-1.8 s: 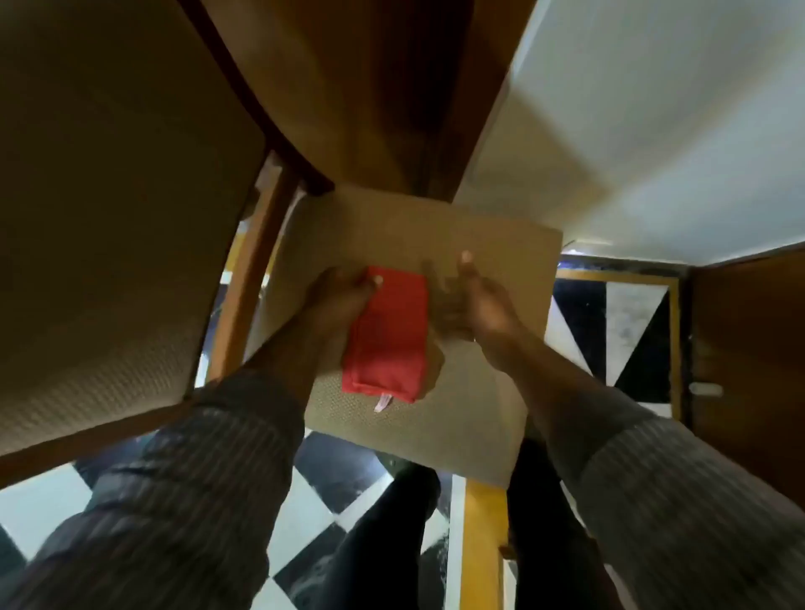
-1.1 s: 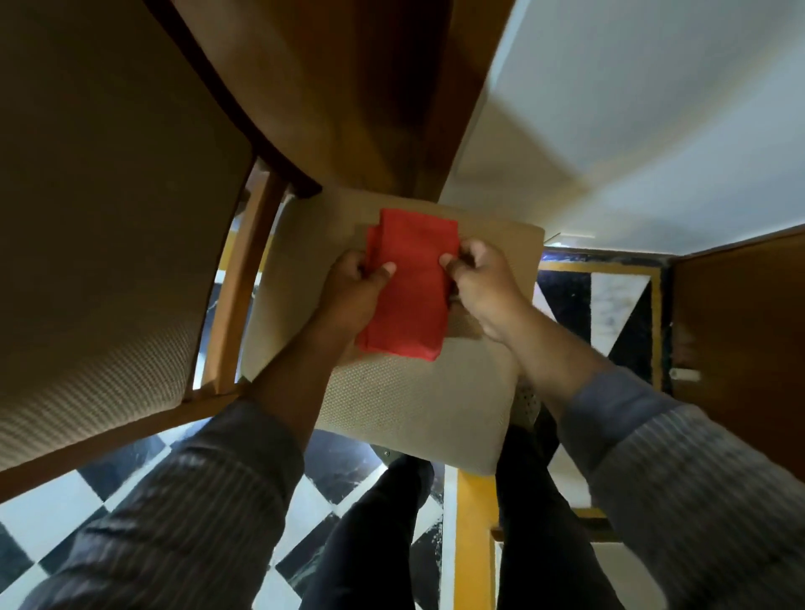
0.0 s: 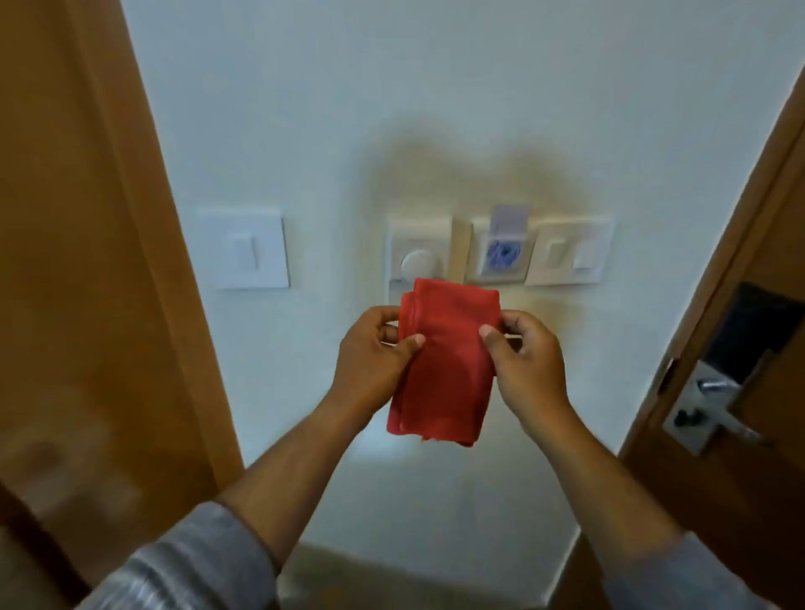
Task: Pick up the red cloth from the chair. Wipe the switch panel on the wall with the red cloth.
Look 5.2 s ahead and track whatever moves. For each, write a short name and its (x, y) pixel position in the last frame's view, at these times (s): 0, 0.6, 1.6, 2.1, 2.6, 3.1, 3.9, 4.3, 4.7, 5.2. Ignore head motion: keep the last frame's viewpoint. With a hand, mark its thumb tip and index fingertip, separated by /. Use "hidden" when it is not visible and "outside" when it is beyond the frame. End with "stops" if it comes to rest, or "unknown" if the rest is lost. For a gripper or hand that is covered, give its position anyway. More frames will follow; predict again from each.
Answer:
red cloth: (444, 362) (505, 282) (513, 253) (508, 252) (500, 257) (501, 251) (505, 262) (504, 264) (500, 275) (515, 282)
left hand: (420, 334)/(411, 317) (476, 261)/(477, 253) (437, 139)/(399, 55) (436, 140)/(400, 53) (436, 138)/(400, 53) (434, 135)/(396, 56) stops
right hand: (485, 323)/(482, 317) (532, 253)/(528, 246) (463, 257)/(483, 214) (470, 254)/(477, 216) (456, 259)/(468, 221) (459, 252)/(475, 213) (459, 269)/(479, 228) (455, 271)/(481, 226) (451, 286)/(475, 240) (472, 292)/(488, 249)

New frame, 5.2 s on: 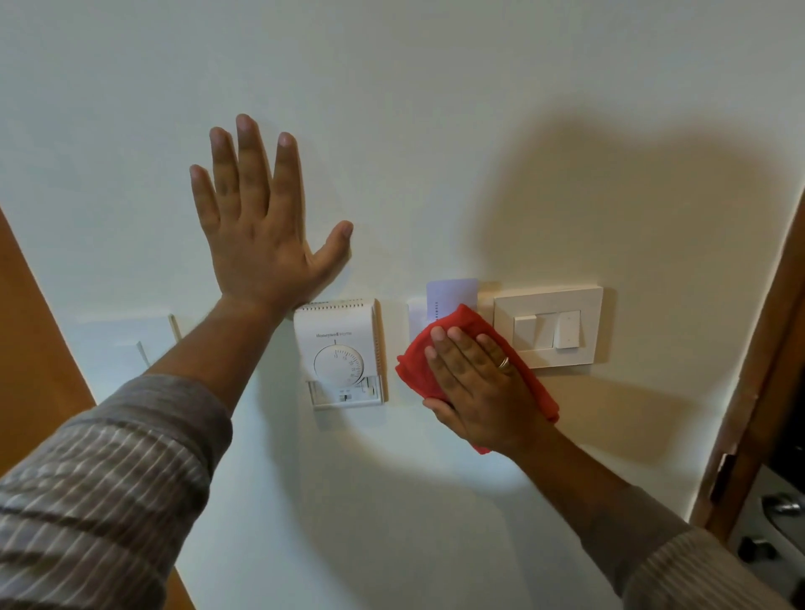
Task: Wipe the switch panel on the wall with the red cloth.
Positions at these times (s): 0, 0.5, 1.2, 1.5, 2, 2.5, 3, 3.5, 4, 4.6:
red cloth: (473, 375) (472, 387) (480, 378) (456, 367) (456, 375) (469, 373) (462, 370) (460, 373) (470, 384) (460, 377)
right hand: (424, 387)/(432, 337) (416, 394)/(443, 337) (430, 390)/(445, 335) (395, 382)/(417, 319) (403, 393)/(411, 336) (412, 388)/(442, 327) (402, 380)/(441, 317) (401, 379)/(444, 318) (412, 393)/(459, 333) (404, 386)/(434, 325)

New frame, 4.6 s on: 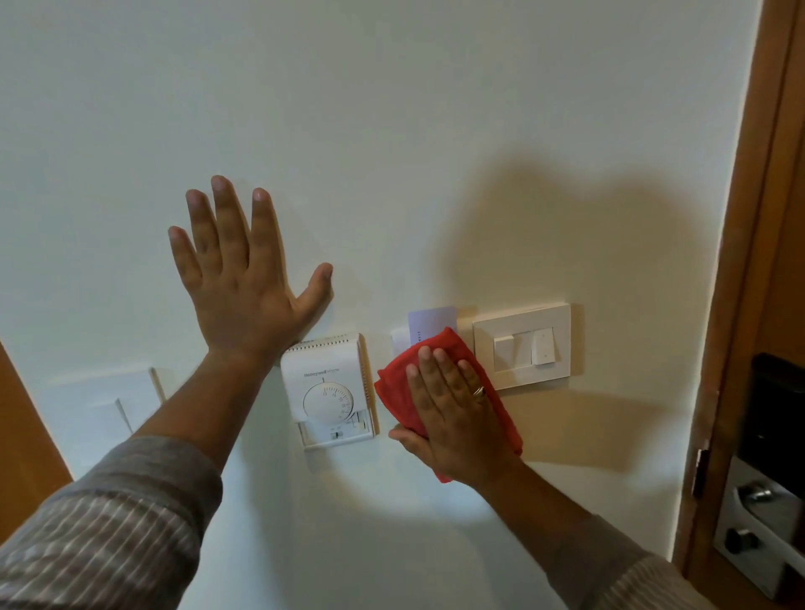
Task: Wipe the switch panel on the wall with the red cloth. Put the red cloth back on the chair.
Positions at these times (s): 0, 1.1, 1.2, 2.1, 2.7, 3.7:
red cloth: (447, 402) (443, 395) (451, 400) (433, 401) (418, 468) outside
left hand: (322, 257)/(250, 187) (323, 246)/(240, 169) (322, 242)/(238, 164) (321, 250)/(236, 171) (300, 379)/(258, 342) outside
right hand: (393, 417)/(417, 354) (387, 419)/(419, 348) (397, 426)/(421, 358) (426, 393)/(425, 351) (412, 409)/(420, 411) outside

